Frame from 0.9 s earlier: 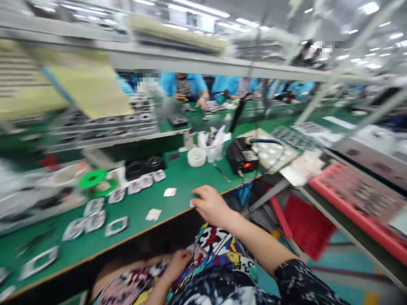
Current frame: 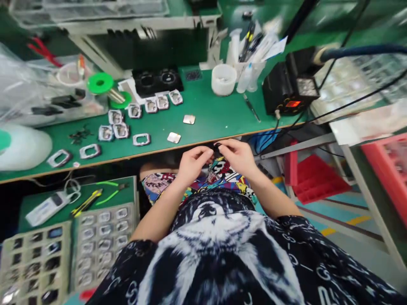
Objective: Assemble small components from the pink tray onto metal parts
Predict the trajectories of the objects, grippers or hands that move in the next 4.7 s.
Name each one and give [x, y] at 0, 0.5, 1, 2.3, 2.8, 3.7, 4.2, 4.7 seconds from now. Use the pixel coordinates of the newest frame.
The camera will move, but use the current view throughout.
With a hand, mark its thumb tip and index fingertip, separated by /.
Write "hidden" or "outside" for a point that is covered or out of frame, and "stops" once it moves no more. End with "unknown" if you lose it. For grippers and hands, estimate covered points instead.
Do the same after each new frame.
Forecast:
small square metal plate: [216, 147] [219, 152] [335, 152] hidden hidden hidden hidden hidden
small square metal plate: [189, 119] [189, 119] [189, 119] [189, 119] [188, 123] [201, 146] [200, 165] [203, 162]
left hand: [211, 150]/[211, 153] [215, 156]/[214, 157] [198, 170]/[195, 172] [194, 170]/[191, 173] [197, 170]/[193, 171] [202, 160]/[203, 163] [202, 173]/[203, 166] [199, 164]/[202, 166]
right hand: [217, 146]/[213, 146] [219, 151]/[215, 151] [338, 156]/[334, 154] [223, 144]/[220, 129] [189, 136]/[186, 126] [205, 150]/[196, 136] [202, 164]/[201, 161] [202, 168]/[205, 159]

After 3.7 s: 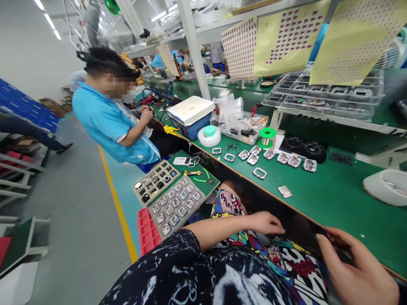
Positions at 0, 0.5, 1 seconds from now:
small square metal plate: [319, 230] [289, 240] [292, 240]
left hand: [284, 232]/[280, 235] [294, 254]/[290, 243] [296, 240]/[288, 241]
right hand: [323, 240]/[328, 221] [295, 243]/[293, 238] [287, 243]/[291, 237]

